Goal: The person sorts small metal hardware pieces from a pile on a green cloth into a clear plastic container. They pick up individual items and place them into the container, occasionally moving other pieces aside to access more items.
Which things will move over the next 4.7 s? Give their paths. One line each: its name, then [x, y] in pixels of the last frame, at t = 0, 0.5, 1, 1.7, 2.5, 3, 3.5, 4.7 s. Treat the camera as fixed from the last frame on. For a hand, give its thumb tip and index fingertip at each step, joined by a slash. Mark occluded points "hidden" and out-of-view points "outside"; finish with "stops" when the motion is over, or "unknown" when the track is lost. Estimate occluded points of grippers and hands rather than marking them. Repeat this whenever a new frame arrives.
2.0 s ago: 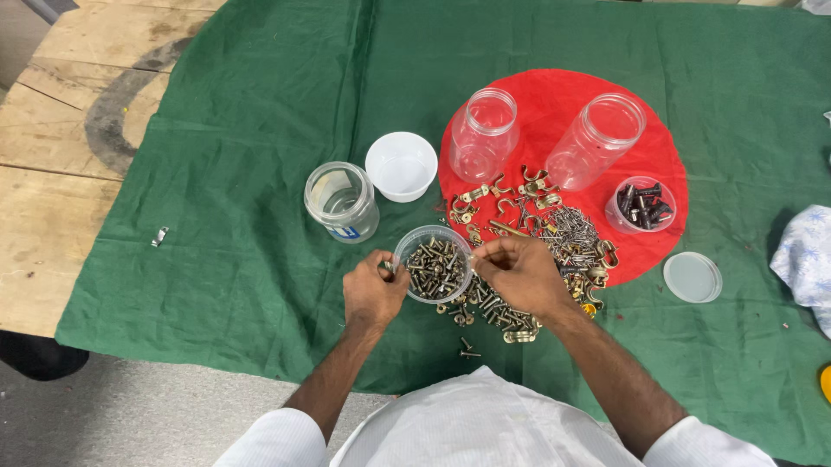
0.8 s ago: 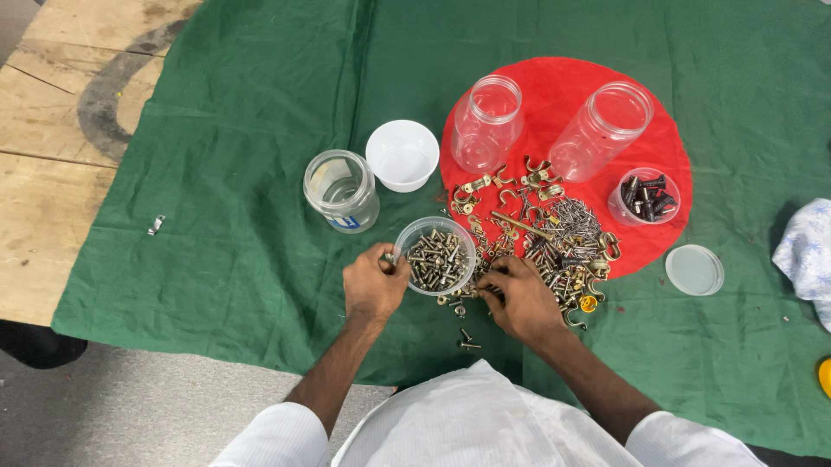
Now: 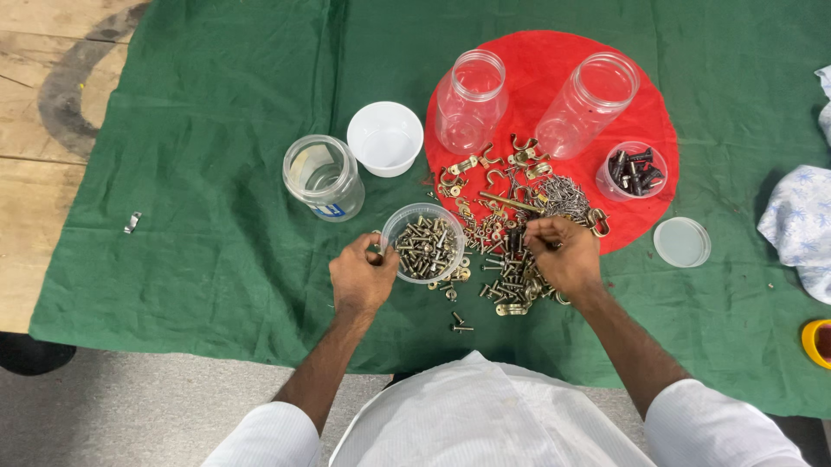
right hand: [528, 238]/[529, 229] [502, 255]/[500, 247] [500, 261]/[504, 260] [495, 255]/[508, 255] [485, 279]/[483, 265] [482, 271]/[482, 261] [485, 275]/[482, 263] [448, 218]/[456, 211]

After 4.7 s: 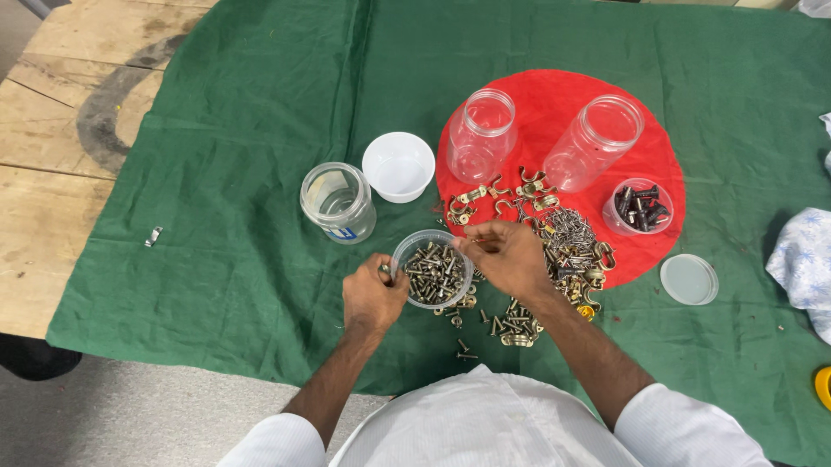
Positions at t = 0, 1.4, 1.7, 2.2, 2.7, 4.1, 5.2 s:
clear plastic tub of screws: [432, 269] [435, 269] [434, 268] [435, 268] [435, 269] [444, 274] [452, 269]
left hand: [403, 273]/[393, 267] [406, 273]/[396, 264] [405, 273]/[395, 264] [406, 273]/[397, 265] [404, 273]/[396, 267] [416, 277]/[406, 265] [472, 309]/[429, 229]
right hand: [457, 243]/[465, 237] [495, 254]/[489, 248] [510, 291]/[501, 280] [502, 269]/[502, 263] [499, 275]/[506, 277] [506, 262]/[499, 251] [534, 292]/[531, 283]

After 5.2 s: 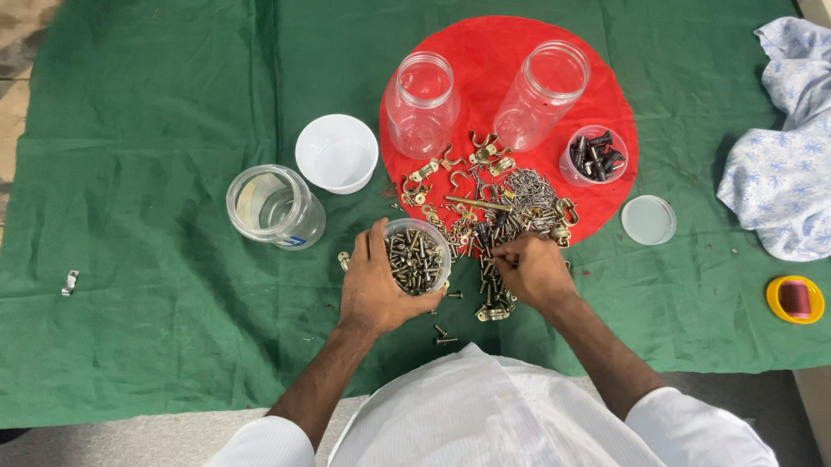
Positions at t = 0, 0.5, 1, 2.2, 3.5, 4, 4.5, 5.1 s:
right hand: [498, 261]/[494, 253] [485, 266]/[496, 264] [505, 246]/[503, 238] [493, 260]/[496, 251] [512, 250]/[510, 240] [499, 252]/[508, 240] [439, 242]/[443, 211] [495, 267]/[499, 255]

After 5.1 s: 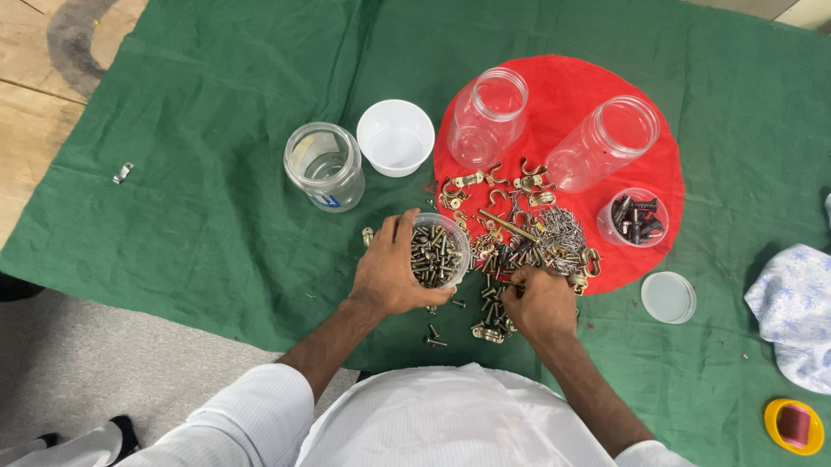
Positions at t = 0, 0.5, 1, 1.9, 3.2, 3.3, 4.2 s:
right hand: [511, 291]/[517, 281] [527, 278]/[525, 280] [475, 251]/[474, 245] [550, 289]/[555, 284] [503, 257]/[497, 262] [492, 269]/[488, 268] [498, 254]/[497, 259]

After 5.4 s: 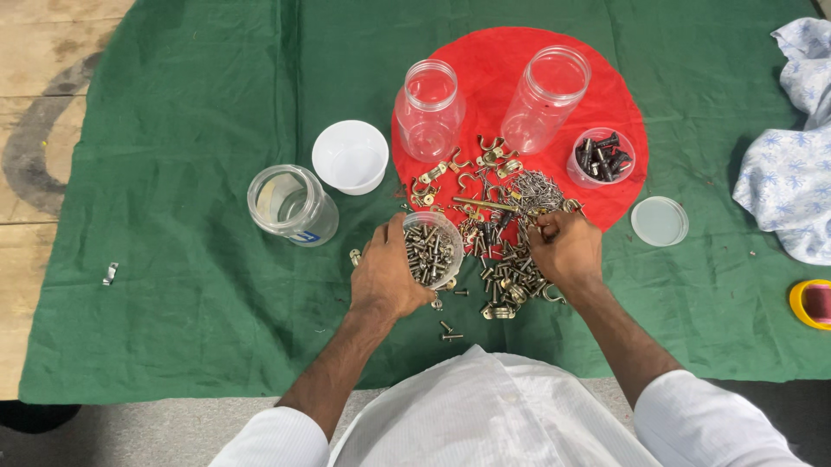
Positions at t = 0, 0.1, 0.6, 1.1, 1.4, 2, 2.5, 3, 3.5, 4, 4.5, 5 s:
dark brass U-shaped clamp: hidden hidden hidden hidden hidden hidden hidden hidden [568, 255] [578, 245] [588, 251] [588, 251]
right hand: [533, 233]/[541, 227] [537, 229]/[543, 227] [529, 227]/[536, 220] [494, 232]/[489, 232] [537, 215]/[543, 211] [566, 213]/[570, 211] [559, 204]/[569, 210] [457, 241]/[458, 243] [566, 260]/[570, 252] [572, 248]/[577, 261] [501, 243]/[498, 243] [505, 246]/[512, 247]

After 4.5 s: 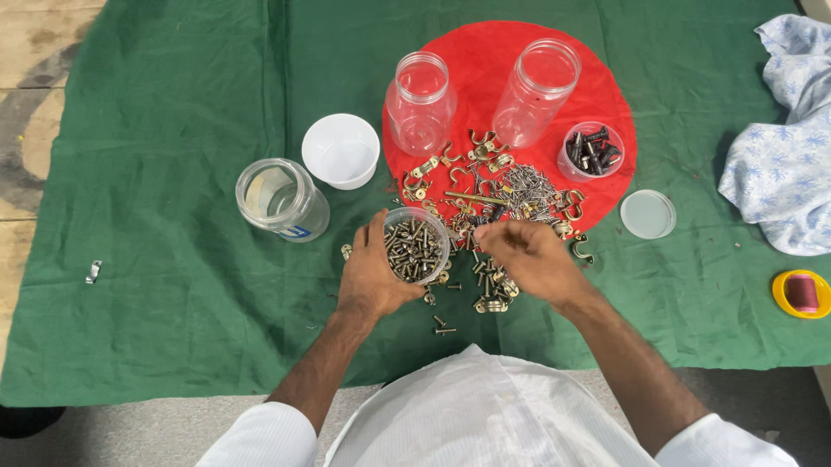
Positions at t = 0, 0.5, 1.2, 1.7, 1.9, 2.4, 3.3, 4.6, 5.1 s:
clear plastic tub of screws: [413, 246] [412, 246] [411, 246] [411, 245] [412, 246] [397, 243] stops
left hand: [421, 293]/[381, 210] [422, 293]/[380, 210] [423, 293]/[379, 209] [422, 293]/[380, 211] [419, 290]/[380, 210] [409, 288]/[356, 215] stops
right hand: [493, 241]/[489, 241] [496, 243]/[503, 245] [464, 249]/[472, 248] [462, 240]/[456, 236] [465, 236]/[466, 230] [449, 235]/[446, 235] [453, 225]/[453, 223] [463, 252]/[472, 250] [470, 254]/[467, 244]

